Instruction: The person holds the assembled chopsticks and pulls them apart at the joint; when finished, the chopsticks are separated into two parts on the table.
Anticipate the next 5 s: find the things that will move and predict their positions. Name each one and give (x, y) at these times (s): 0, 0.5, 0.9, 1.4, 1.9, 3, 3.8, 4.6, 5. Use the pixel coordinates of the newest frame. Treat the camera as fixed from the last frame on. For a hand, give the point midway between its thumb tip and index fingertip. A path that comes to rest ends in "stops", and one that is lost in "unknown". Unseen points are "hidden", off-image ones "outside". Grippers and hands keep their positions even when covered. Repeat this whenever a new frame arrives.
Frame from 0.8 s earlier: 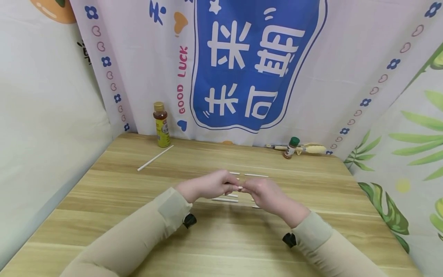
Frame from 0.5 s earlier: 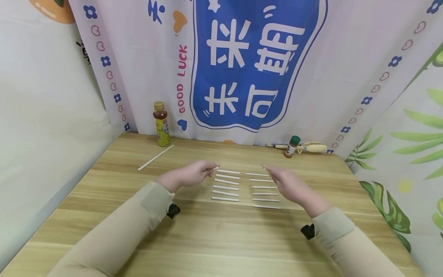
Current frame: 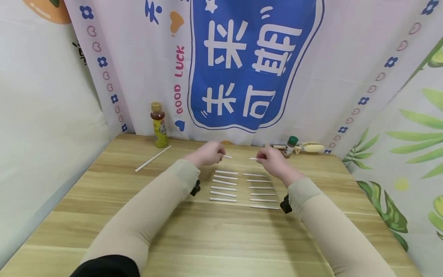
white chopstick handle half: (226, 156) (231, 167) (230, 168) (227, 167) stops
white chopstick tip half: (255, 158) (250, 169) (249, 169) (249, 170) (248, 170) (255, 170) stops
white chopstick handle half: (145, 165) (145, 165) (145, 165) hidden hidden (230, 184) (232, 193) stops
white chopstick tip half: (163, 152) (163, 152) (163, 152) hidden hidden (240, 185) (240, 194) stops
left hand: (217, 156) (220, 167) (221, 168) (175, 151) unknown
right hand: (251, 160) (245, 168) (246, 170) (246, 170) (246, 170) (231, 187) (231, 195) (236, 197) (235, 196)

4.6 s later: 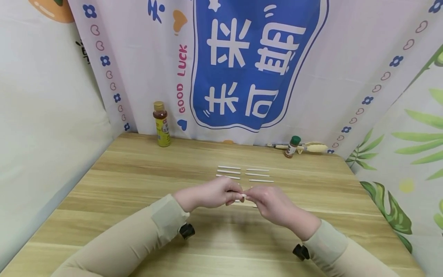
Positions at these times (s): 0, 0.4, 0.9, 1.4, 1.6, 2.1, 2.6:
white chopstick handle half: (238, 195) (237, 194) (238, 194) (210, 183) (222, 192) (234, 207) hidden
white chopstick tip half: (246, 196) (246, 195) (246, 195) (282, 181) (268, 191) (259, 213) hidden
left hand: (236, 200) (235, 199) (235, 199) (209, 186) (215, 197) (224, 206) unknown
right hand: (238, 196) (237, 195) (237, 196) (271, 184) (262, 193) (256, 212) unknown

